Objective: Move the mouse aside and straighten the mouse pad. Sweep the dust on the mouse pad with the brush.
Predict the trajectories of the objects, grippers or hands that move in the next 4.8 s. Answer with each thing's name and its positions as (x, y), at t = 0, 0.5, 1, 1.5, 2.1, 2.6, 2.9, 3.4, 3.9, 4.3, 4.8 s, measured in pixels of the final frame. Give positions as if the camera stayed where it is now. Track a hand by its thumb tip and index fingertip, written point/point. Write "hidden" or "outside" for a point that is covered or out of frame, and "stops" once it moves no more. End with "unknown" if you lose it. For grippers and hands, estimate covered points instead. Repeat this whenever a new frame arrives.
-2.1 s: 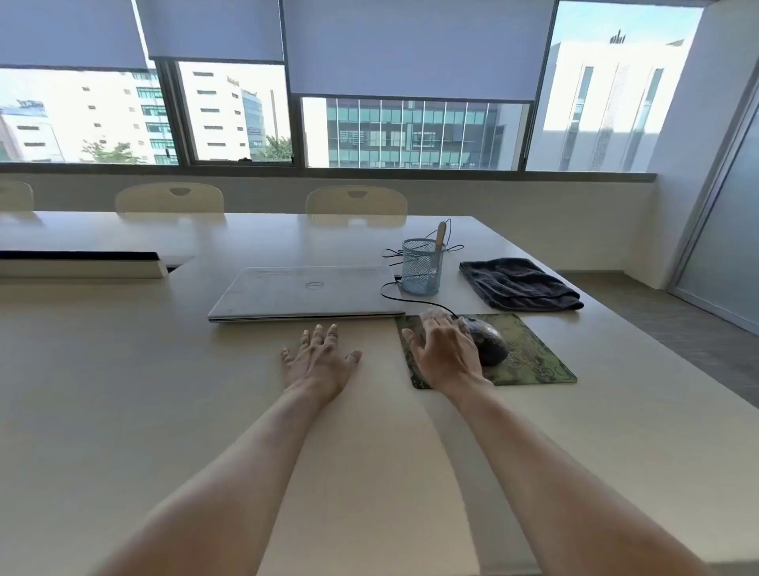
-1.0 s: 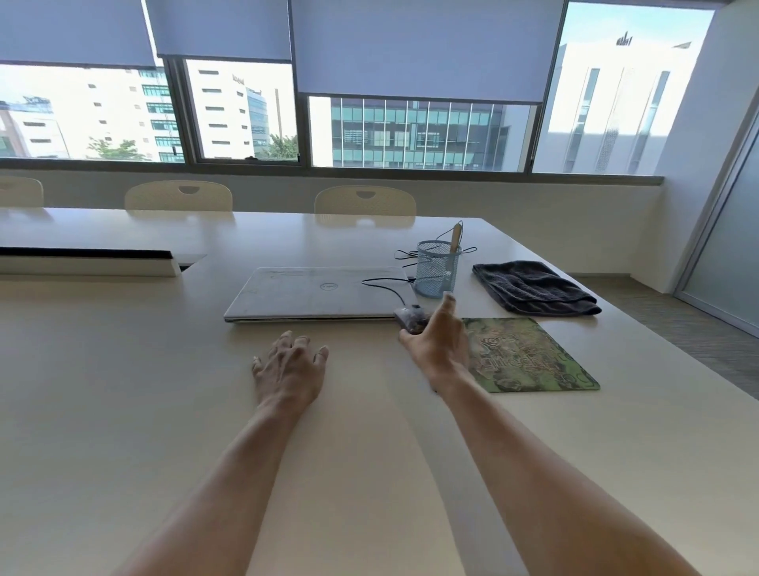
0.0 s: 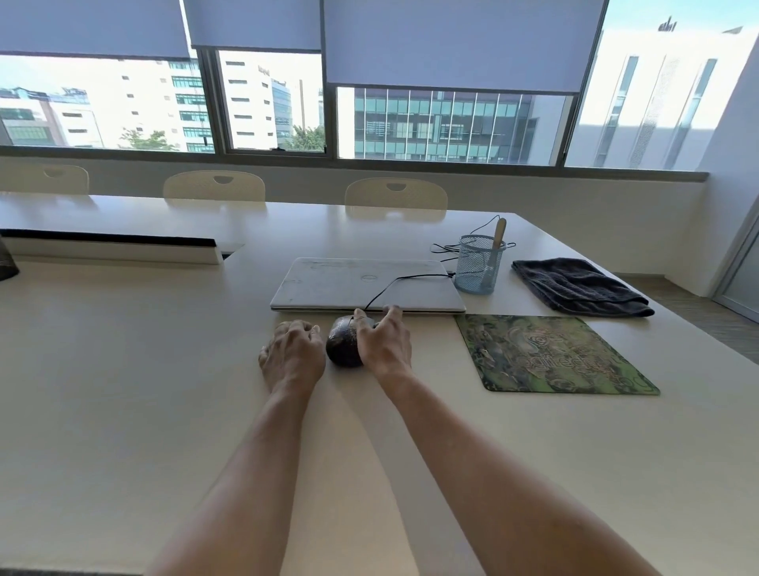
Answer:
green patterned mouse pad: (549, 353) (549, 353) (549, 353) (534, 356) (536, 359) (530, 374) (527, 383) (521, 388) (516, 401) stops
left hand: (310, 326)/(307, 329) (333, 315)/(325, 319) (449, 331)/(445, 329) (464, 328)/(461, 327) (471, 332)/(481, 332) (467, 351)/(475, 350) (448, 358)/(452, 360) (443, 330)/(439, 319) (435, 328)/(430, 329) (438, 323)/(427, 325) (431, 324)/(418, 317)
right hand: (358, 308)/(383, 307) (397, 315)/(394, 320) (479, 332)/(478, 340) (608, 340)/(597, 338) (609, 343)/(616, 338) (602, 363)/(615, 353) (606, 375)/(619, 362) (587, 361)/(589, 359) (568, 333)/(573, 340) (532, 270)/(520, 274) (483, 236)/(484, 229)

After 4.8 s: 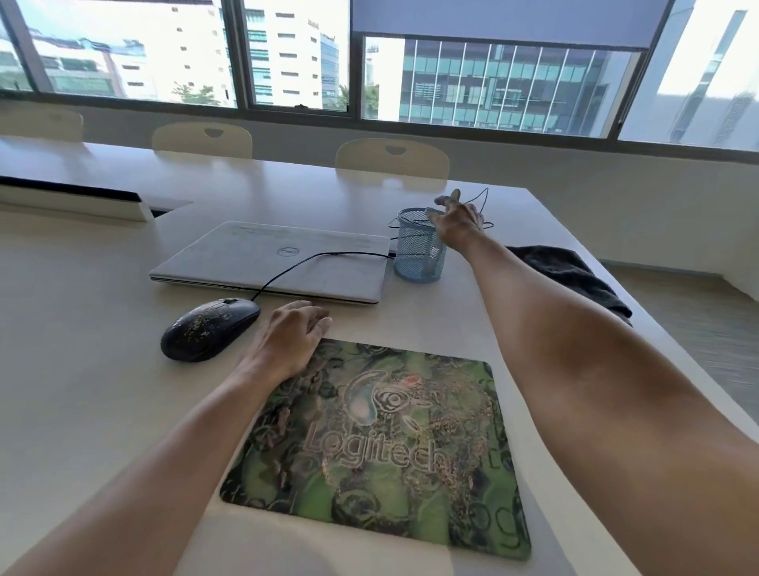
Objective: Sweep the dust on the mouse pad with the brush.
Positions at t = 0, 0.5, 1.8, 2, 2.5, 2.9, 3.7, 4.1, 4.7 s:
wooden-handled brush: (445, 217) (447, 189) (429, 322) (422, 324) (459, 329) (424, 321) (473, 324) (440, 332) (475, 333)
left hand: (327, 314)/(322, 304) (328, 312)/(323, 304) (319, 367)/(325, 324) (308, 358)/(317, 325) (300, 351)/(316, 328) (298, 348)/(315, 328) (305, 355)/(316, 327) (307, 372)/(317, 326) (307, 375)/(318, 326)
right hand: (425, 210)/(435, 202) (453, 166)/(440, 159) (445, 291)/(431, 313) (434, 294)/(418, 313) (464, 290)/(459, 320) (425, 293)/(428, 313) (476, 285)/(483, 304) (446, 300)/(448, 320) (476, 303)/(480, 323)

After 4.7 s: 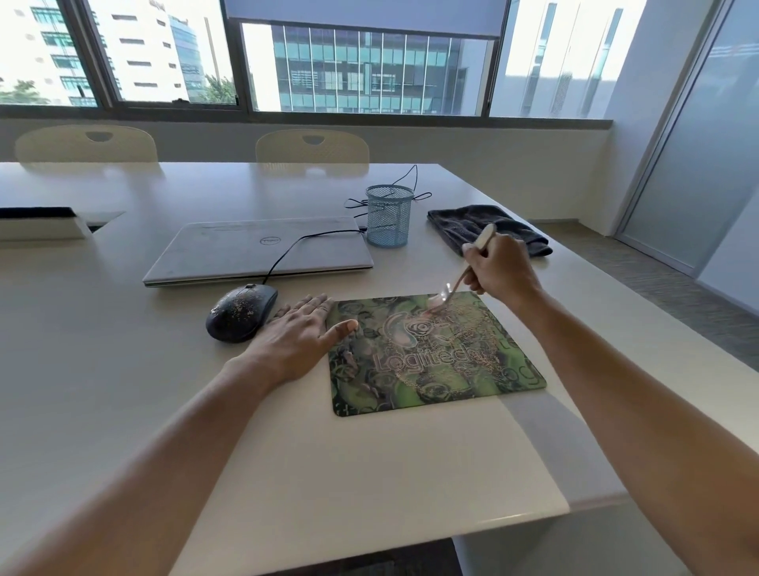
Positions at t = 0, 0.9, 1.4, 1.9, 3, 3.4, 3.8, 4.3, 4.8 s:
wooden-handled brush: (461, 270) (425, 257) (452, 260) (470, 262) (494, 263) (478, 257) (511, 264) (415, 279) (431, 267)
right hand: (464, 243)/(466, 260) (425, 232)/(430, 243) (450, 236)/(456, 247) (467, 242)/(474, 254) (493, 243)/(495, 259) (479, 235)/(480, 251) (508, 236)/(512, 255) (414, 258)/(419, 273) (429, 245)/(435, 261)

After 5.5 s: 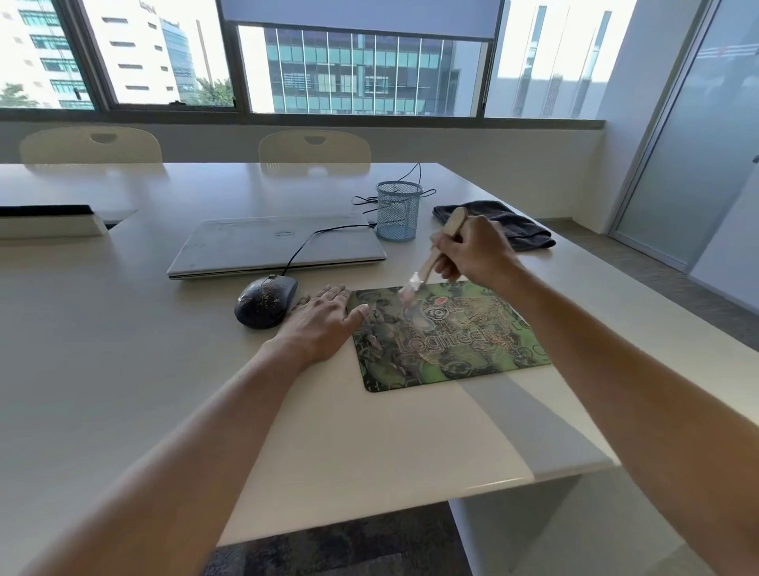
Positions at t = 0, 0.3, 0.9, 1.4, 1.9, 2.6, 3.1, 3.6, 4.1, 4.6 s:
wooden-handled brush: (433, 255) (432, 271) (439, 267) (466, 253) (508, 257) (509, 252) (522, 257) (509, 261) (504, 259) (495, 255)
right hand: (431, 236)/(436, 250) (429, 254)/(432, 273) (435, 249)/(439, 267) (461, 235)/(466, 254) (501, 240)/(509, 260) (503, 231)/(507, 248) (518, 237)/(521, 255) (506, 241)/(508, 260) (501, 241)/(504, 260) (496, 234)/(497, 251)

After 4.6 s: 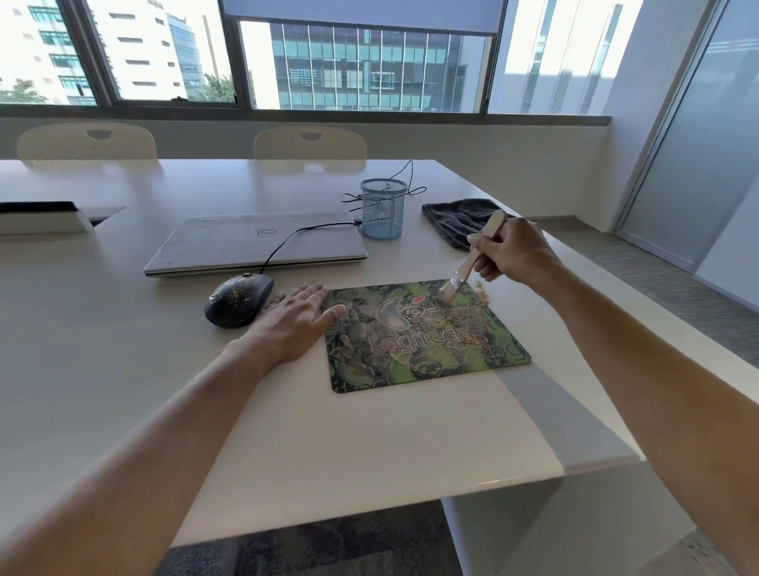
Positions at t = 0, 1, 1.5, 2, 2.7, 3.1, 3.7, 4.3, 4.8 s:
wooden-handled brush: (473, 255) (505, 260) (464, 250) (450, 272) (424, 282) (449, 270) (465, 276) (456, 274) (517, 266)
right hand: (473, 234)/(475, 251) (501, 239)/(504, 260) (460, 226)/(465, 242) (446, 253)/(451, 273) (422, 261)/(425, 282) (443, 247)/(447, 274) (463, 258)/(466, 277) (453, 254)/(454, 276) (509, 246)/(516, 268)

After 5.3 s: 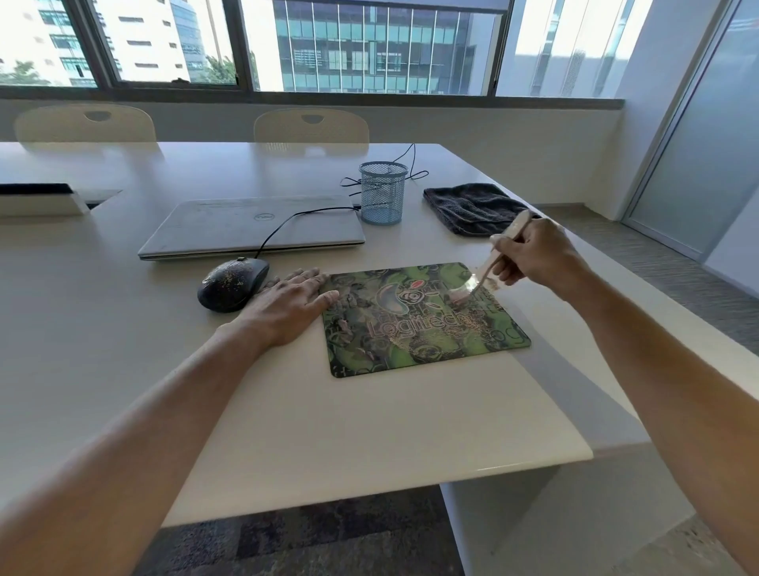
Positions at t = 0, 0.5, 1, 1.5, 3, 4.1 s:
wooden-handled brush: (492, 257) (505, 240) (532, 253) (526, 253) (533, 263) (468, 269)
right hand: (491, 238)/(494, 259) (504, 215)/(500, 235) (531, 231)/(531, 252) (528, 234)/(526, 253) (531, 241)/(534, 263) (464, 249)/(468, 273)

